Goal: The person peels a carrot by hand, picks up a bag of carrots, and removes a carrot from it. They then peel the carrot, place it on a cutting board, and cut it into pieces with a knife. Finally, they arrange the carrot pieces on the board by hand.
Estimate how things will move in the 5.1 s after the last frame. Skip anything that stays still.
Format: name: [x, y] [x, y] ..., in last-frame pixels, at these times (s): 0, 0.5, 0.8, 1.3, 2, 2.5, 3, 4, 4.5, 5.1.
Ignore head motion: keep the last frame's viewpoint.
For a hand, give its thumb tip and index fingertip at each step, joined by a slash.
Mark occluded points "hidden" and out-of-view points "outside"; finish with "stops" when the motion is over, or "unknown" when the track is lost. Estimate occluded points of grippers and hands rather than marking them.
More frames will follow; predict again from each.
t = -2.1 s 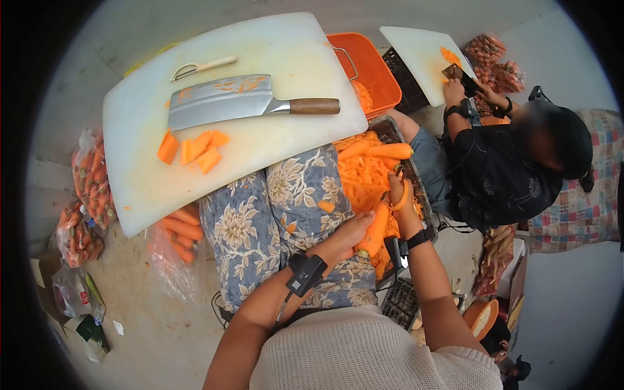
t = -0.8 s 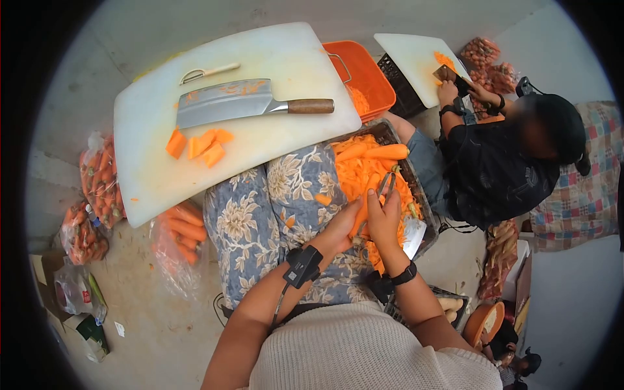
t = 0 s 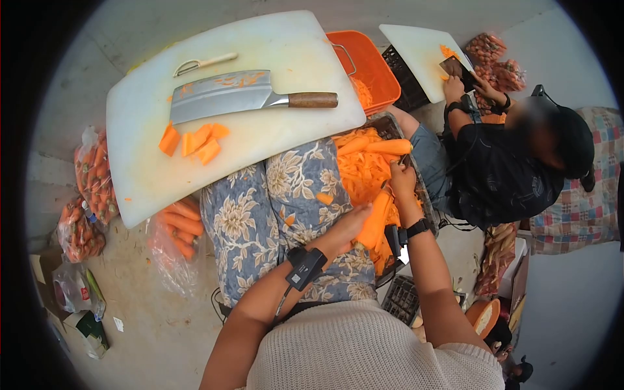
large whole carrot: [374, 218] [370, 210] [370, 210] [370, 215] [377, 219] [371, 210] [367, 202] [373, 217] [378, 221] [367, 208]
metal hand peeler: [403, 162] [422, 178] [421, 196] [394, 181] [397, 167] [408, 192] [392, 185] [397, 167] [395, 185] [424, 199]
left hand: [369, 203]/[375, 208] [364, 202]/[375, 209] [359, 198]/[375, 203] [363, 202]/[370, 202] [369, 207]/[373, 211] [364, 202]/[379, 211] [358, 195]/[373, 198] [367, 201]/[371, 204] [370, 207]/[378, 217] [359, 199]/[375, 208]
right hand: [392, 161]/[397, 172] [411, 173]/[412, 184] [411, 196]/[414, 196] [379, 187]/[388, 192] [390, 165]/[389, 173] [400, 186]/[396, 188] [378, 192]/[383, 193] [388, 162]/[392, 173] [393, 179]/[389, 183] [409, 199]/[416, 197]

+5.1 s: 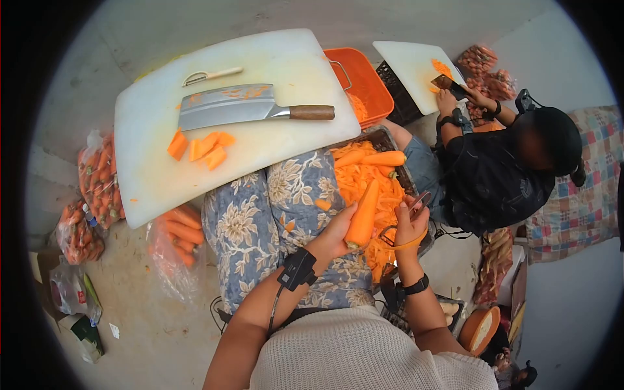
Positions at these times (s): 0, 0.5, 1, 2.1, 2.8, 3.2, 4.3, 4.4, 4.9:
metal hand peeler: [417, 204] [383, 189] [388, 171] [397, 198] [388, 180] [391, 176] [389, 195] [388, 192] [387, 180]
left hand: [356, 206]/[371, 215] [357, 206]/[365, 208] [362, 209]/[365, 211] [361, 206]/[375, 206] [362, 205]/[365, 201] [365, 209]/[368, 208] stops
right hand: [403, 205]/[410, 203] [369, 196]/[377, 198] [377, 171]/[382, 177] [385, 204]/[387, 203] [378, 183]/[377, 194] [383, 174]/[379, 178] [376, 201]/[381, 206] [374, 198]/[379, 203] [374, 183]/[375, 191]

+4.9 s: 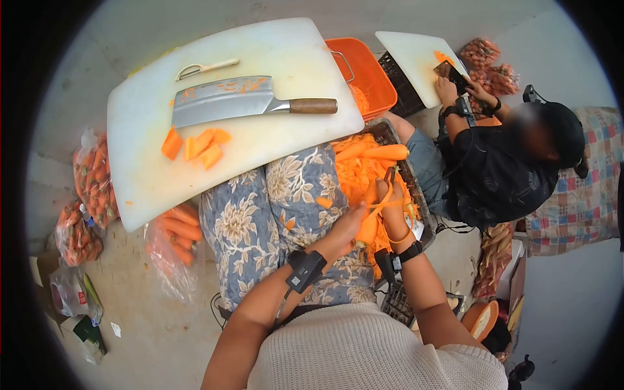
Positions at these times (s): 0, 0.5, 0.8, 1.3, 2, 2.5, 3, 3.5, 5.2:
large whole carrot: [370, 220] [373, 221] [371, 215] [369, 207] [371, 223] [371, 220] [370, 218] [366, 207] [374, 222]
metal hand peeler: [390, 176] [394, 171] [395, 200] [400, 195] [392, 172] [391, 170] [401, 184] [391, 192] [405, 187]
left hand: [361, 204]/[369, 207] [367, 206]/[376, 215] [363, 203]/[379, 221] [357, 200]/[372, 206] [362, 204]/[365, 203] [365, 206]/[372, 210] [366, 207]/[376, 220] [357, 201]/[371, 203] [370, 211]/[378, 224]
right hand: [377, 180]/[377, 187] [391, 168]/[388, 173] [383, 202]/[384, 200] [385, 199]/[388, 197] [383, 174]/[382, 180] [381, 168]/[381, 176] [399, 182]/[395, 186] [377, 199]/[382, 195] [392, 190]/[396, 189]

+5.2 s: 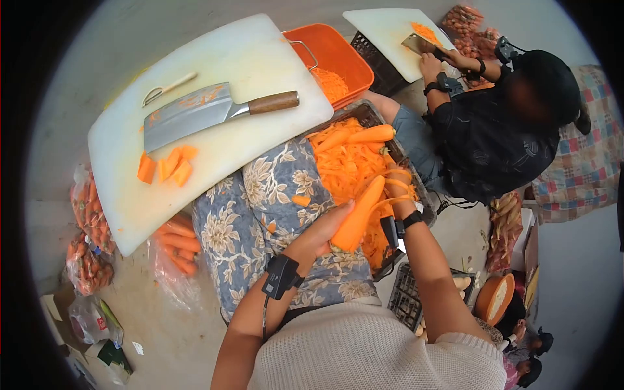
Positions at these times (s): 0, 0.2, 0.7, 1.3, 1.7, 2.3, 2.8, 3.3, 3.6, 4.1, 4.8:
large whole carrot: [358, 214] [353, 202] [353, 201] [350, 213] [355, 214] [356, 210] [351, 200] [343, 198] [344, 204] [349, 215] [351, 214]
metal hand peeler: [397, 169] [406, 181] [374, 178] [370, 163] [376, 150] [380, 153] [397, 183] [364, 178] [359, 169] [355, 157] [361, 154]
left hand: [351, 202]/[363, 214] [341, 192]/[359, 202] [339, 195]/[354, 197] [336, 192]/[349, 194] [342, 195]/[357, 202] [343, 195]/[360, 205] [332, 186]/[358, 194] [334, 189]/[353, 189] [338, 189]/[354, 193] [339, 191]/[355, 199] [346, 193]/[357, 198]
right hand: [383, 173]/[387, 172] [392, 179]/[397, 177] [357, 190]/[368, 187] [355, 172]/[364, 178] [361, 155]/[367, 161] [365, 161]/[371, 162] [386, 184]/[385, 187] [347, 187]/[357, 185] [346, 177]/[356, 183] [343, 165]/[348, 177] [351, 156]/[353, 170]

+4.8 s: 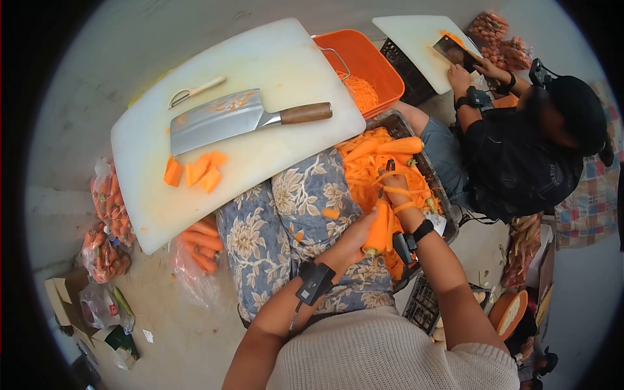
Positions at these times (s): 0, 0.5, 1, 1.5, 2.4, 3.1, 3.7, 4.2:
large whole carrot: [377, 227] [378, 217] [378, 215] [382, 233] [386, 227] [379, 212] [381, 225] [382, 223]
metal hand peeler: [390, 167] [401, 200] [418, 198] [403, 174] [410, 170] [405, 194] [404, 170] [406, 167]
left hand: [374, 207]/[385, 212] [368, 203]/[388, 218] [366, 207]/[386, 211] [373, 212]/[379, 213] [378, 213]/[389, 223] [373, 209]/[381, 199] [375, 212]/[377, 204] [378, 212]/[382, 210]
right hand: [380, 168]/[382, 182] [393, 197]/[393, 207] [399, 204]/[401, 198] [392, 179]/[398, 189] [402, 169]/[398, 175] [391, 199]/[395, 196] [393, 172]/[395, 180] [393, 168]/[392, 175]

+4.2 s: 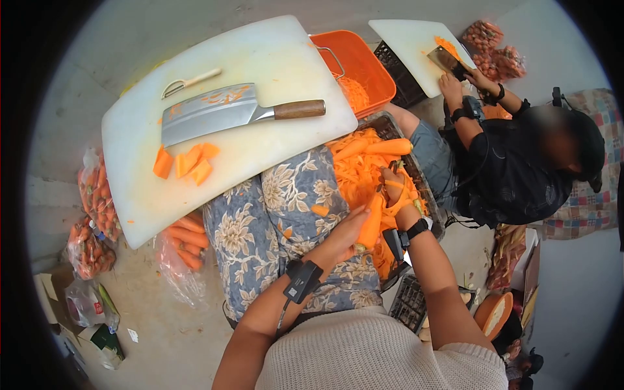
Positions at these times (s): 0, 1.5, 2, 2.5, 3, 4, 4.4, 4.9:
large whole carrot: [371, 221] [363, 210] [362, 214] [368, 225] [369, 221] [366, 212] [364, 222] [369, 223]
metal hand peeler: [395, 167] [388, 185] [387, 183] [393, 173] [395, 165] [395, 192] [390, 180] [389, 163]
left hand: [368, 210]/[371, 209] [355, 202]/[368, 209] [359, 201]/[368, 207] [362, 205]/[368, 210] [363, 205]/[371, 214] [355, 203]/[372, 210] [357, 205]/[368, 209] [361, 207]/[370, 217]
right hand: [382, 168]/[381, 174] [372, 193]/[380, 194] [374, 188]/[379, 189] [380, 175]/[383, 186] [382, 165]/[383, 173] [380, 200]/[387, 196] [376, 185]/[383, 190] [380, 165]/[388, 174]

